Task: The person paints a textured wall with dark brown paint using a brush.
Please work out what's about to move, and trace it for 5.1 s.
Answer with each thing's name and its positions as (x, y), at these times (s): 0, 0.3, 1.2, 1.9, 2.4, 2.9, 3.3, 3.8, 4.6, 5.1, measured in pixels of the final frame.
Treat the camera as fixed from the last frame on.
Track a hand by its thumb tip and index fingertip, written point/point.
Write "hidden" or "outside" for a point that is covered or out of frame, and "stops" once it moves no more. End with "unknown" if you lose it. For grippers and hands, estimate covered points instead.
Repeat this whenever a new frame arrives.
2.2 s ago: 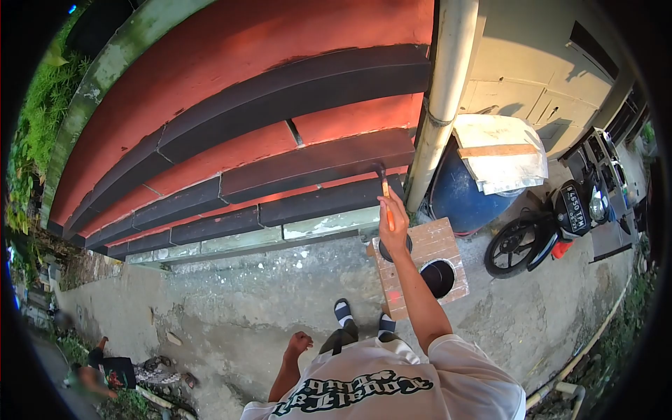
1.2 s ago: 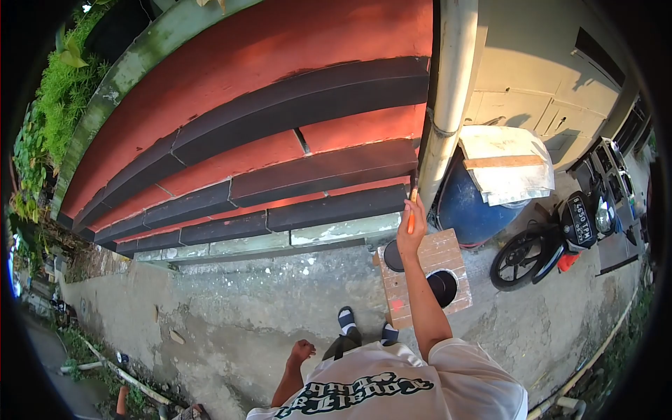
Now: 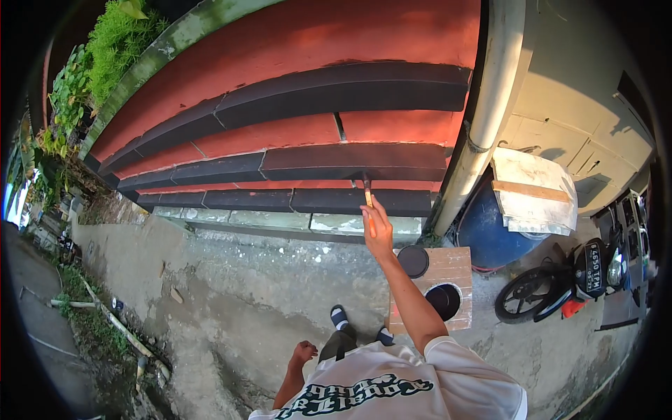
paintbrush with orange handle: (369, 201) (367, 194) (320, 193) (263, 196) (280, 194) (283, 189) (293, 188) (280, 186) (246, 199) (274, 197)
left hand: (313, 348)/(315, 348) (305, 353)/(306, 353) (270, 334)/(271, 335) (256, 329)/(257, 330) (255, 334)/(256, 335) (251, 340)/(253, 341) (255, 339)/(257, 339) (264, 348)/(266, 349) (242, 321)/(243, 322) (228, 324)/(230, 326)
right hand: (367, 213)/(365, 207) (364, 206)/(363, 200) (319, 201)/(318, 194) (265, 203)/(265, 199) (277, 201)/(278, 196) (283, 199)/(283, 193) (288, 199)/(286, 192) (281, 196)/(277, 191) (247, 206)/(245, 202) (271, 202)/(271, 197)

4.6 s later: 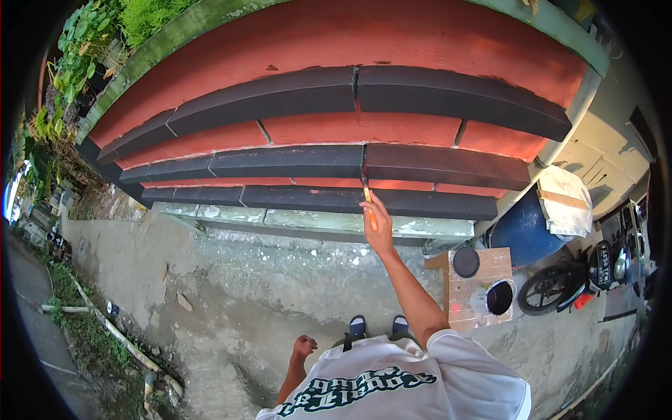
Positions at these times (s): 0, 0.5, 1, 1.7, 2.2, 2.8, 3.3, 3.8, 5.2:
paintbrush with orange handle: (369, 199) (404, 199) (414, 201) (408, 201) (501, 206) (486, 204) (487, 204) (525, 208) (501, 208)
left hand: (312, 340)/(313, 340) (292, 344)/(293, 346) (291, 339)/(294, 340) (313, 341)/(314, 341) (334, 341)/(335, 342) (349, 341)/(348, 341) (357, 345)/(355, 344) (361, 338)/(361, 339) (366, 335)/(366, 336)
right hand: (369, 208)/(366, 203) (399, 204)/(399, 199) (411, 209)/(410, 203) (405, 212)/(403, 207) (496, 212)/(497, 208) (484, 212)/(483, 206) (483, 213)/(483, 208) (523, 214)/(523, 208) (499, 217)/(500, 212)

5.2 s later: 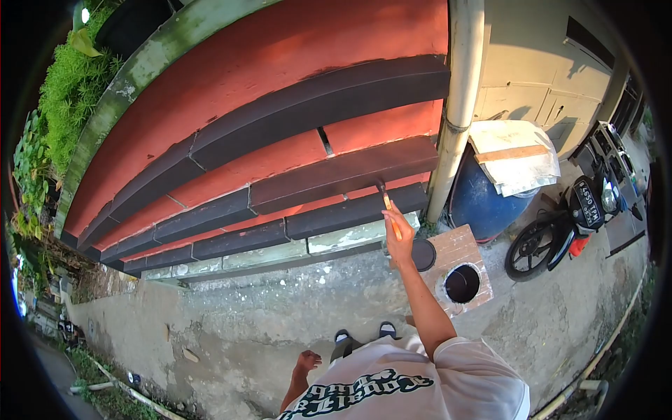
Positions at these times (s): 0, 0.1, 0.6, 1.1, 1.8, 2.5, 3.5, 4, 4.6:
paintbrush with orange handle: (388, 206) (414, 199) (373, 202) (399, 197) (352, 212) (387, 197) (391, 203) (435, 190) (289, 224)
left hand: (317, 355)/(318, 355) (317, 354)/(318, 354) (314, 357)/(315, 357) (310, 364)/(312, 364) (310, 367)/(312, 366) (315, 360)/(317, 360) (311, 359)/(314, 357) (314, 358)/(314, 357) (299, 365)/(301, 364)
right hand: (389, 216)/(388, 210) (413, 207)/(411, 201) (369, 214)/(367, 209) (398, 206)/(396, 198) (352, 222)/(348, 215) (384, 207)/(382, 201) (389, 215)/(388, 209) (433, 196)/(433, 190) (289, 235)/(286, 229)

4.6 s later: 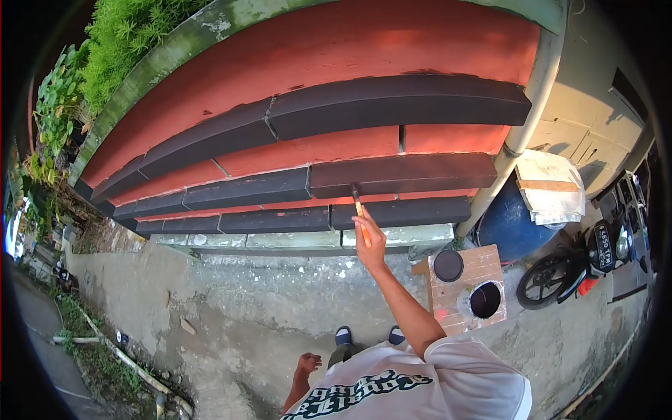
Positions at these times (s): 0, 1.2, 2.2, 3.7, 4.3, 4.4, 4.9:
paintbrush with orange handle: (360, 213) (288, 223) (319, 222) (405, 210) (382, 216) (407, 212) (465, 200)
left hand: (318, 357)/(320, 357) (267, 352)/(270, 352) (258, 350)/(260, 350) (281, 350)/(283, 351) (301, 347)/(303, 349) (305, 346)/(307, 347) (318, 334)/(319, 336)
right hand: (358, 224)/(356, 218) (287, 232)/(286, 226) (319, 231)/(318, 225) (400, 216)/(402, 211) (381, 225)/(379, 219) (406, 222)/(405, 214) (459, 208)/(460, 202)

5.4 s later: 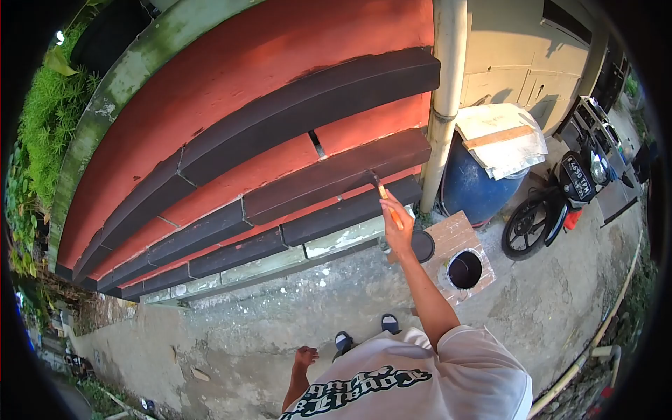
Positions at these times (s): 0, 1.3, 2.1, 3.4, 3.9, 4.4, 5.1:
paintbrush with orange handle: (385, 197) (386, 203) (378, 196) (336, 218) (347, 212) (266, 241) (278, 237)
left hand: (313, 348)/(316, 350) (319, 349)/(320, 351) (317, 353)/(319, 353) (311, 362)/(314, 363) (303, 371)/(306, 372) (283, 374)/(286, 375) (268, 372)/(271, 373)
right hand: (386, 207)/(384, 200) (386, 212)/(384, 206) (376, 206)/(375, 200) (335, 227)/(334, 222) (348, 221)/(345, 214) (268, 251)/(263, 246) (277, 244)/(275, 238)

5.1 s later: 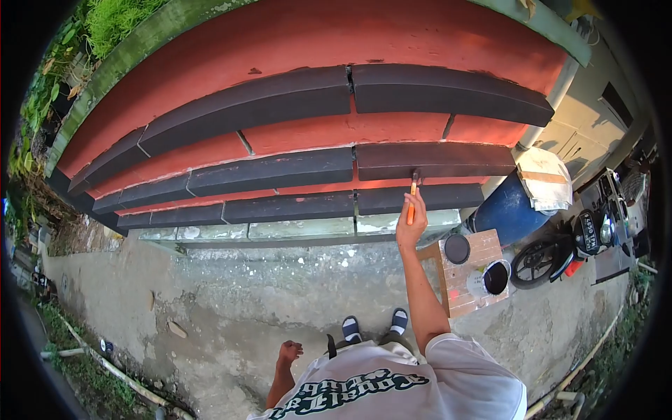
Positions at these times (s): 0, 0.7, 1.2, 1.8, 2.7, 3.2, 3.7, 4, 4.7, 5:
paintbrush with orange handle: (413, 194) (411, 200) (366, 205) (407, 154) (479, 147) (527, 143) (495, 133) (454, 131) (381, 135) (422, 134)
left hand: (298, 343)/(300, 345) (294, 351)/(295, 352) (290, 353)/(290, 353) (301, 345)/(302, 345) (339, 327)/(340, 329) (362, 323)/(362, 324) (367, 326)/(366, 328) (352, 326)/(352, 328) (326, 334)/(327, 335) (326, 327)/(326, 329)
right hand: (409, 200)/(408, 195) (404, 208)/(403, 201) (363, 214)/(362, 208) (412, 150)/(412, 150) (485, 138)/(486, 143) (528, 135)/(531, 137) (494, 133)/(496, 126) (455, 133)/(456, 128) (386, 127)/(386, 129) (426, 127)/(427, 130)

